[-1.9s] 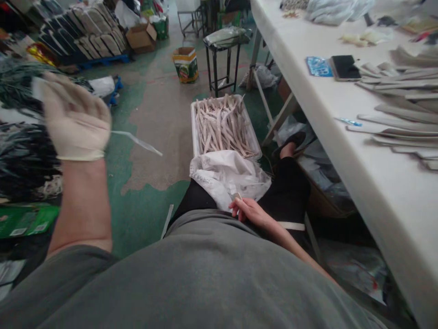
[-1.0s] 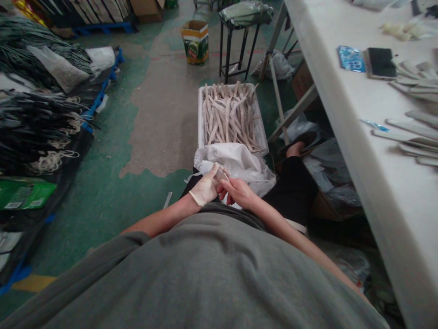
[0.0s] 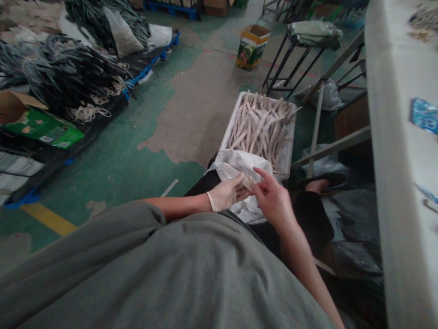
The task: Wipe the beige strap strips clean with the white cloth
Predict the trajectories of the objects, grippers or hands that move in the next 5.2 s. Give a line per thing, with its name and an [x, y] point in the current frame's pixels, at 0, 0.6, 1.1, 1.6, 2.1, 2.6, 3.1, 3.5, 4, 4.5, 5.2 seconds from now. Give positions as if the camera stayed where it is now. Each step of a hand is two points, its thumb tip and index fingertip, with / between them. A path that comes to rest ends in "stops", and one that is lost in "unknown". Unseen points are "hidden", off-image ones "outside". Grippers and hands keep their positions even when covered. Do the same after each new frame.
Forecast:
beige strap strip: [249, 184] [251, 179] [251, 182] [260, 185] [255, 200] [230, 199] [270, 190] [297, 219] [271, 221] [284, 102] hidden
clear plastic sleeve: [229, 171] [215, 166] [221, 170] [227, 169] [230, 184] [229, 211] [262, 194] [289, 231] [257, 211] [282, 113] hidden
left hand: [240, 173]/[246, 177] [233, 165]/[240, 168] [241, 170]/[250, 174] [236, 166]/[245, 168] [227, 171]/[238, 181] [244, 174]/[249, 177] [255, 205]/[258, 193] unknown
right hand: [255, 188]/[256, 173] [254, 181]/[260, 164] [255, 185]/[258, 173] [274, 198]/[267, 191] [288, 201]/[280, 201] [293, 189]/[282, 187] [322, 172]/[308, 166] [315, 191]/[303, 186] [346, 254]/[344, 250] [318, 185]/[329, 175] [305, 218]/[298, 212]

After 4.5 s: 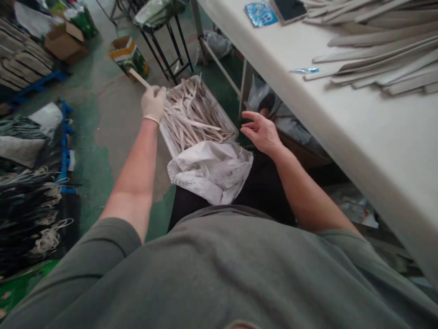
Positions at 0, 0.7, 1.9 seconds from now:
left hand: [154, 84]/[160, 98] [225, 176]/[226, 178] [181, 171]/[206, 170]
right hand: [240, 129]/[241, 114] [262, 155]/[256, 155] [192, 142]/[196, 147]

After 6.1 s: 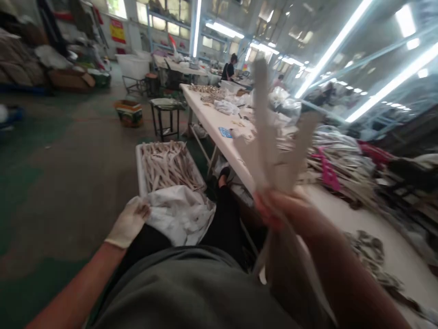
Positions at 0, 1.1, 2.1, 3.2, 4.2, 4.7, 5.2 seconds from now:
clear plastic sleeve: [142, 205] [139, 213] [131, 217] [118, 218] [107, 227] [127, 226] [132, 220]
bundle of beige straps: hidden [186, 217] [176, 223] [165, 214] [165, 213] [166, 216] [183, 209]
beige strap strip: hidden hidden [153, 218] [144, 220] [144, 222] [152, 224] [157, 223]
left hand: [139, 203]/[139, 203] [139, 207]/[140, 211] [134, 210]/[135, 214] [133, 216]/[131, 222] [143, 219]/[141, 221] [152, 217]/[150, 218] [134, 218]/[134, 217]

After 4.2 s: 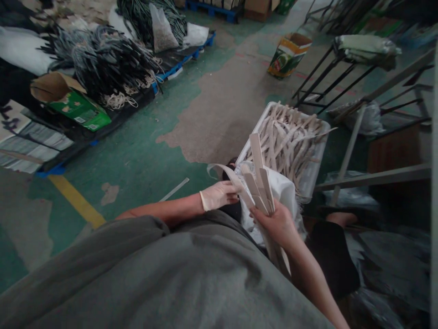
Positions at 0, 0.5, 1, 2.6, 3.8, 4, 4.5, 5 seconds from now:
clear plastic sleeve: [219, 170] [231, 183] [237, 181] [234, 217] [313, 247] [297, 233] [310, 167] hidden
bundle of beige straps: [267, 206] [268, 210] [290, 223] [318, 240] outside [429, 288] [370, 309] [354, 285]
beige strap strip: [243, 192] [250, 202] [253, 204] [234, 217] [327, 249] [313, 232] [309, 161] hidden
left hand: [244, 189]/[240, 187] [253, 196]/[249, 194] [238, 180]/[239, 181] [233, 160]/[233, 157] [296, 253]/[284, 249] [290, 226]/[281, 234] [325, 124]/[316, 121] unknown
right hand: [250, 207]/[254, 206] [254, 204]/[257, 205] [271, 215]/[267, 207] [301, 231]/[293, 227] outside/[418, 254] [413, 263]/[399, 253] [365, 280]/[360, 279] [339, 267]/[334, 263]

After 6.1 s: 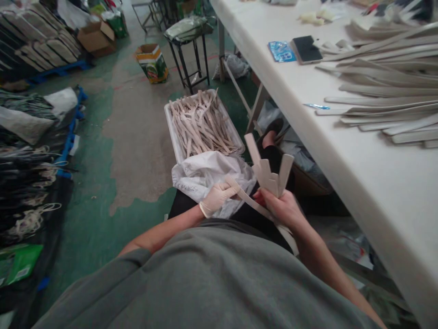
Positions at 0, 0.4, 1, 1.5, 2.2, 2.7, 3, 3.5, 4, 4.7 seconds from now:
bundle of beige straps: [272, 190] [257, 208] [273, 198] [239, 202] [228, 200] [244, 189] [247, 189] [228, 203] [219, 203] [214, 201]
beige strap strip: [252, 203] [241, 205] [267, 197] [233, 206] [220, 203] [235, 195] [234, 190] [209, 210] [205, 209] [202, 207]
clear plastic sleeve: hidden hidden hidden [211, 207] [214, 212] [135, 154] [45, 160] [168, 193] [179, 193] [180, 198]
left hand: [243, 189]/[242, 195] [248, 205]/[246, 211] [205, 197]/[200, 197] [210, 205]/[207, 208] [215, 211]/[215, 211] [106, 150]/[108, 148] [58, 160]/[56, 154] [185, 189]/[186, 192] [188, 192]/[190, 195] [192, 198]/[192, 200]
right hand: [258, 189]/[259, 196] [247, 220]/[248, 219] [266, 195]/[266, 198] [224, 194]/[218, 194] [213, 193]/[209, 196] [229, 183]/[229, 186] [230, 192]/[234, 197] [214, 215]/[217, 211] [208, 215]/[213, 214] [205, 210]/[211, 212]

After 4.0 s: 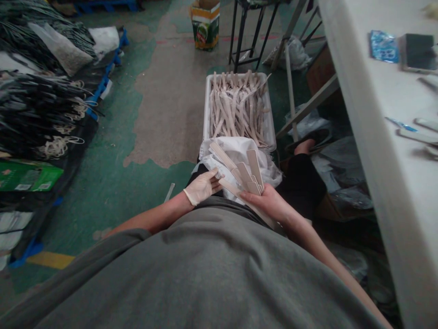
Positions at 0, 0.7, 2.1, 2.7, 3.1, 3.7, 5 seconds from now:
bundle of beige straps: [253, 187] [246, 185] [239, 175] [239, 174] [242, 170] [245, 176] [297, 159]
beige strap strip: [233, 189] [229, 186] [228, 181] [240, 192] [241, 189] [238, 185] [249, 165]
clear plastic sleeve: [209, 166] [208, 171] [192, 167] [199, 167] [205, 168] [209, 168] [227, 198]
left hand: [217, 168]/[219, 172] [220, 174]/[219, 177] [215, 168]/[218, 171] [222, 169]/[225, 172] [225, 169]/[229, 172] [228, 172]/[234, 175] [242, 174]/[246, 177]
right hand: [240, 195]/[242, 196] [234, 190]/[239, 194] [228, 179]/[236, 187] [230, 180]/[237, 188] [231, 179]/[234, 184] [236, 183]/[230, 178] [284, 144]/[268, 142]

